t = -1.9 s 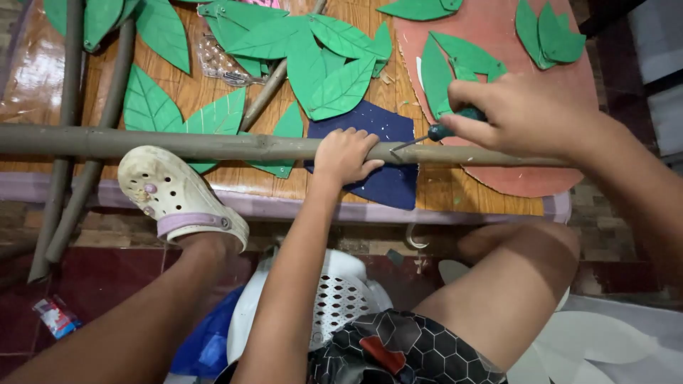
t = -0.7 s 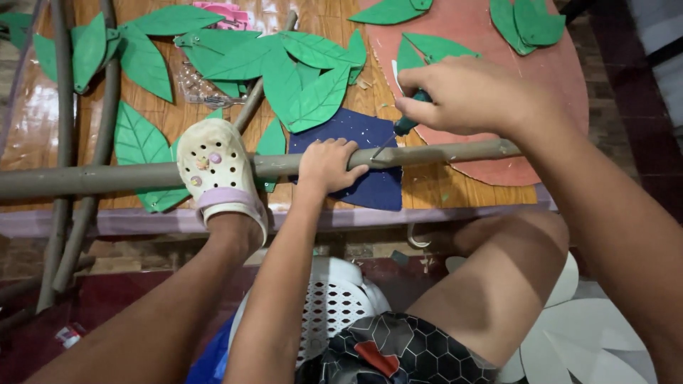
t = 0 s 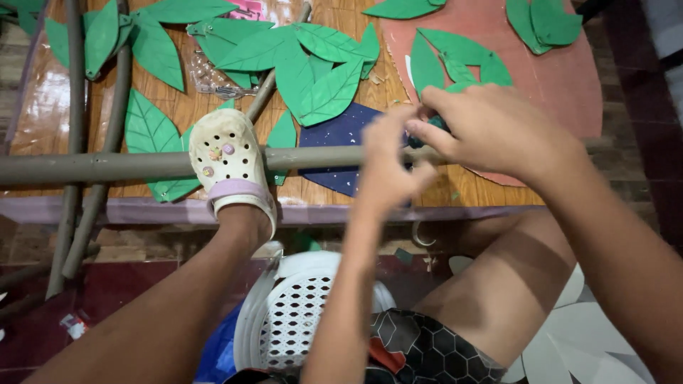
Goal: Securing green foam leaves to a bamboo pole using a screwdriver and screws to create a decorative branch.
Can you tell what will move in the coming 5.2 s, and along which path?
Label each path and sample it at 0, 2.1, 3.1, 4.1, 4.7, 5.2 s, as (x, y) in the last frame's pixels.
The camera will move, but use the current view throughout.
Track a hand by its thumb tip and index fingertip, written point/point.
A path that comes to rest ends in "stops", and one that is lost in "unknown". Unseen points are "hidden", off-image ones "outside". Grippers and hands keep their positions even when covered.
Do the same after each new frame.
green-handled screwdriver: (417, 135) (468, 175) (469, 193) (456, 222) (452, 211) (450, 206)
left hand: (427, 161)/(425, 111) (477, 156)/(462, 175) (473, 186)/(473, 189) (467, 212)/(464, 213) (430, 224)/(426, 210) (391, 180)/(391, 179)
right hand: (414, 128)/(436, 125) (650, 158)/(670, 171) (610, 128)/(634, 63) (441, 175)/(428, 192) (447, 201)/(438, 186) (445, 207)/(445, 180)

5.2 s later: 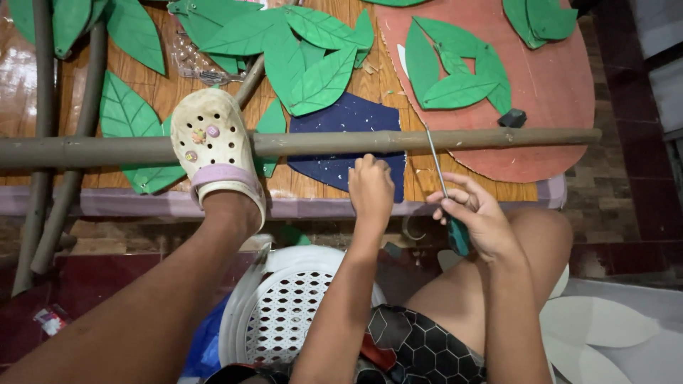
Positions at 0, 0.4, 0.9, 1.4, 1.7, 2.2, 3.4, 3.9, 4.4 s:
green-handled screwdriver: (447, 201) (422, 193) (417, 198) (417, 199) (417, 200) (433, 193) (425, 182) stops
small metal screw: hidden hidden (372, 148) (374, 149) (380, 151) (400, 145) (380, 146) stops
left hand: (386, 173)/(386, 172) (352, 149)/(351, 137) (367, 145)/(370, 137) (371, 147)/(374, 137) (376, 146)/(381, 138) (360, 145)/(362, 126) (370, 163)/(362, 135) stops
right hand: (442, 202)/(442, 174) (424, 203)/(416, 194) (416, 205)/(408, 195) (418, 204)/(408, 196) (420, 206)/(410, 196) (433, 199)/(427, 190) (430, 190)/(419, 183) stops

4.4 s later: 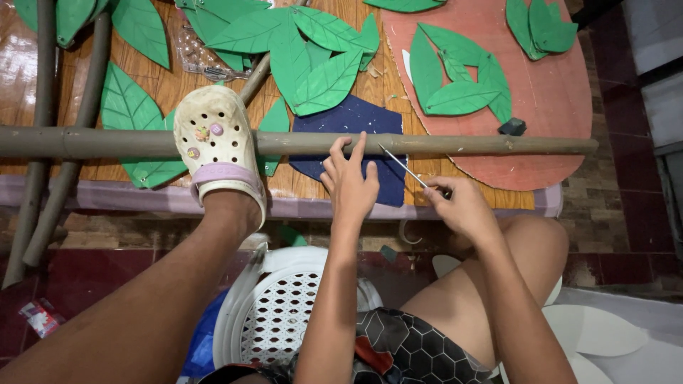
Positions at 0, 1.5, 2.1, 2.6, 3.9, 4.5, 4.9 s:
green-handled screwdriver: (424, 185) (429, 181) (429, 181) (429, 180) (430, 181) (434, 176) (434, 174)
right hand: (430, 192)/(420, 185) (435, 191)/(425, 185) (438, 192)/(426, 185) (438, 190)/(428, 184) (437, 188)/(427, 183) (439, 183)/(433, 180) (438, 180)/(432, 180)

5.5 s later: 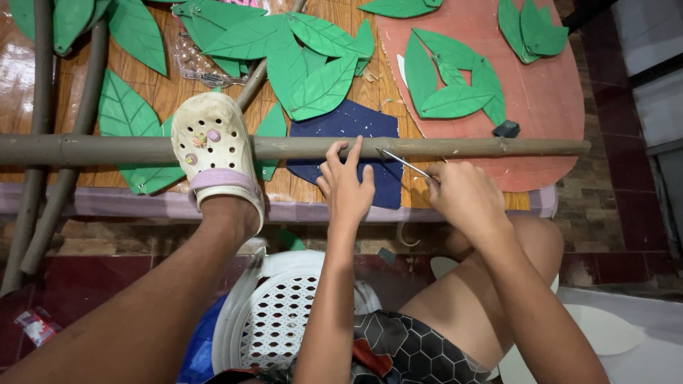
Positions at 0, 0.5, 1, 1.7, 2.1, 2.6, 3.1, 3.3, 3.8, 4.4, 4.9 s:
green-handled screwdriver: (429, 176) (429, 175) (429, 175) (441, 158) (447, 119) (434, 111) (414, 115) (417, 112) (423, 111) (424, 121) (423, 119)
left hand: (369, 169)/(361, 140) (369, 168)/(361, 139) (369, 168)/(361, 139) (370, 169)/(361, 139) (370, 167)/(362, 140) (386, 146)/(384, 160) (388, 142)/(398, 131) (373, 172)/(355, 125) (366, 171)/(357, 138) (361, 169)/(355, 138) (355, 167)/(354, 139)
right hand: (432, 182)/(426, 182) (432, 179)/(426, 181) (430, 182)/(428, 185) (431, 157)/(433, 160) (404, 125)/(402, 131) (385, 121)/(387, 123) (422, 125)/(428, 106) (433, 123)/(424, 93) (426, 109)/(434, 98) (416, 114)/(458, 101) (424, 124)/(445, 101)

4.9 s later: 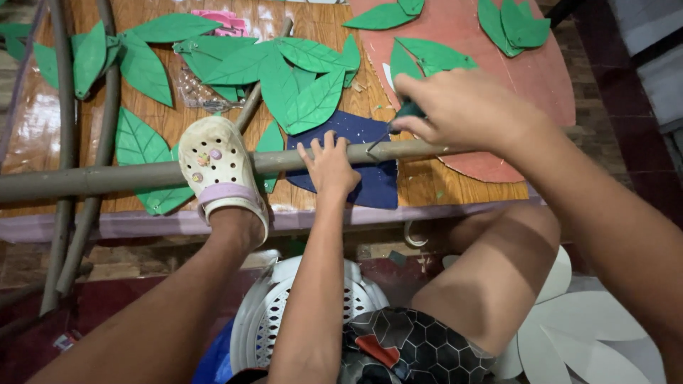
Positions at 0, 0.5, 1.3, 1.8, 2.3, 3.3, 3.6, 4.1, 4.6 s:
green-handled screwdriver: (398, 122) (389, 126) (393, 129) (390, 130) (391, 128) (387, 130) (388, 136) (390, 133) (394, 139)
right hand: (398, 126)/(416, 103) (394, 129)/(410, 111) (409, 138)/(407, 118) (401, 139)/(399, 117) (406, 139)/(402, 116) (392, 136)/(406, 114) (389, 148)/(396, 125) (404, 147)/(396, 116) (399, 140)/(412, 121)

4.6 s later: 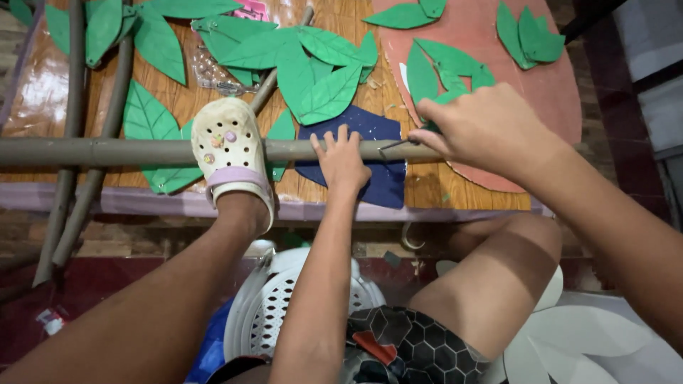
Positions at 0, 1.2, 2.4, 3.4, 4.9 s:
right hand: (422, 138)/(436, 120) (430, 147)/(427, 117) (437, 140)/(436, 105) (433, 146)/(429, 118) (421, 113)/(461, 106)

